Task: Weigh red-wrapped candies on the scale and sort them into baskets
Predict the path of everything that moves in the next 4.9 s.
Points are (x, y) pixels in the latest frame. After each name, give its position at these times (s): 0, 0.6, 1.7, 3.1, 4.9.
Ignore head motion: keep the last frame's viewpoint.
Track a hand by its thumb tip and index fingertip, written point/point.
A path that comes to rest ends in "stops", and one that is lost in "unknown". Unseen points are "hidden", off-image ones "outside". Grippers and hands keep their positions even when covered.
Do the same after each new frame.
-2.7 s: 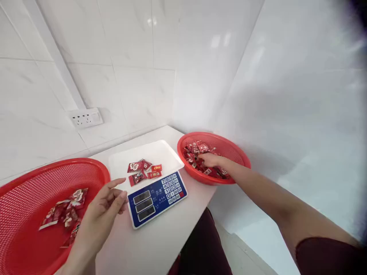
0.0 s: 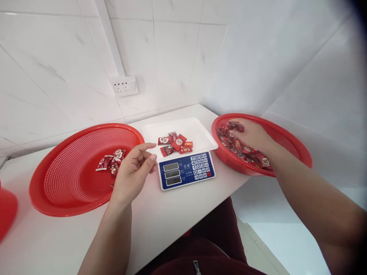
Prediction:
left hand: (155, 155)/(156, 146) (159, 154)/(160, 147) (163, 157)/(162, 148) (159, 154)/(159, 147) unknown
right hand: (231, 131)/(227, 122) (245, 163)/(236, 167) (232, 152)/(230, 156) (201, 132)/(199, 124) (198, 192)/(195, 196)

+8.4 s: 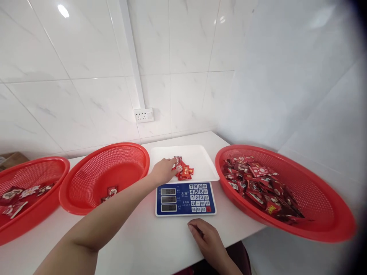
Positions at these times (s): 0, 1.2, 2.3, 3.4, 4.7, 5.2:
red plastic basket: (104, 177) (104, 177) (104, 177) (104, 177) (104, 177) (100, 168)
red and silver candy: (178, 160) (178, 160) (178, 160) (178, 163) (127, 168) (127, 158)
left hand: (180, 168)/(177, 165) (161, 159)/(164, 157) (195, 172)/(194, 169) (181, 160)/(179, 157) (129, 176)/(130, 165) (119, 182)/(126, 173)

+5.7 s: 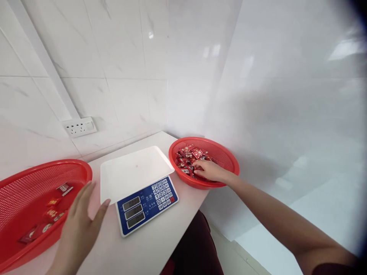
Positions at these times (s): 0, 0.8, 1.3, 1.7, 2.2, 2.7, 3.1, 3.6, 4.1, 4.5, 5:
long red candy with white label: hidden hidden hidden (151, 162) (144, 169) (145, 178) stops
red candy with white label: hidden hidden hidden (150, 157) (150, 157) (144, 167) stops
small white and red candy: hidden (188, 159) (190, 144) (143, 163) (132, 181) stops
orange-red candy with yellow print: hidden hidden hidden hidden hidden hidden hidden hidden hidden (132, 184) (109, 206)
dark red candy: hidden hidden hidden hidden hidden hidden hidden hidden hidden (141, 182) (116, 211)
handful of red candies: hidden hidden hidden hidden hidden hidden hidden hidden (187, 152) (145, 202) (122, 220)
left hand: (108, 198)/(96, 181) (130, 217)/(134, 208) (130, 216)/(134, 209) (123, 217)/(131, 209) (120, 216)/(128, 208) (122, 216)/(129, 208) (123, 215)/(129, 208) (125, 216)/(130, 209) (126, 216)/(132, 209) (130, 213)/(130, 193) (114, 204)/(128, 200)
right hand: (194, 171)/(190, 167) (190, 166)/(186, 162) (181, 148)/(183, 150) (140, 167)/(146, 161) (141, 166)/(143, 149) (137, 173)/(141, 149) (176, 162)/(174, 158) unknown

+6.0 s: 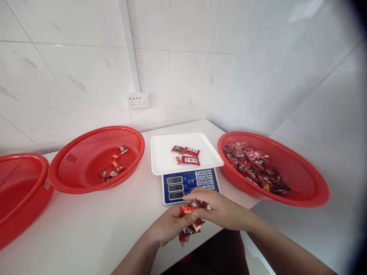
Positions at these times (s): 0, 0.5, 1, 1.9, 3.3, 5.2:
orange-red candy with yellow print: (186, 210) (195, 197) (182, 154) stops
handful of red candies: (190, 228) (194, 230) (188, 220) (201, 219) (179, 164) (179, 164)
left hand: (197, 210)/(197, 221) (202, 218)/(204, 218) (194, 203)/(194, 208) (205, 228)/(199, 202) (210, 239)/(210, 235) unknown
right hand: (193, 208)/(184, 199) (198, 191)/(194, 191) (198, 219)/(187, 206) (199, 214)/(191, 211) (215, 185)/(211, 183) (235, 173)/(233, 165)

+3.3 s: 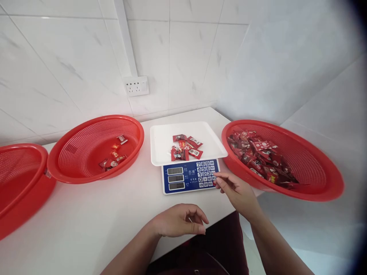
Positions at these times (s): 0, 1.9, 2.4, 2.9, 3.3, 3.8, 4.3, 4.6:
red plastic basket: (20, 182) (20, 182) (68, 161) (81, 156) (99, 151) (98, 154) stops
red plastic basket: (96, 149) hidden outside stops
handful of red candies: (179, 154) (179, 154) (179, 154) (179, 154) (179, 154) (179, 154) (174, 154) (170, 158)
right hand: (217, 177)/(213, 175) (239, 164)/(237, 156) (236, 166)/(237, 155) stops

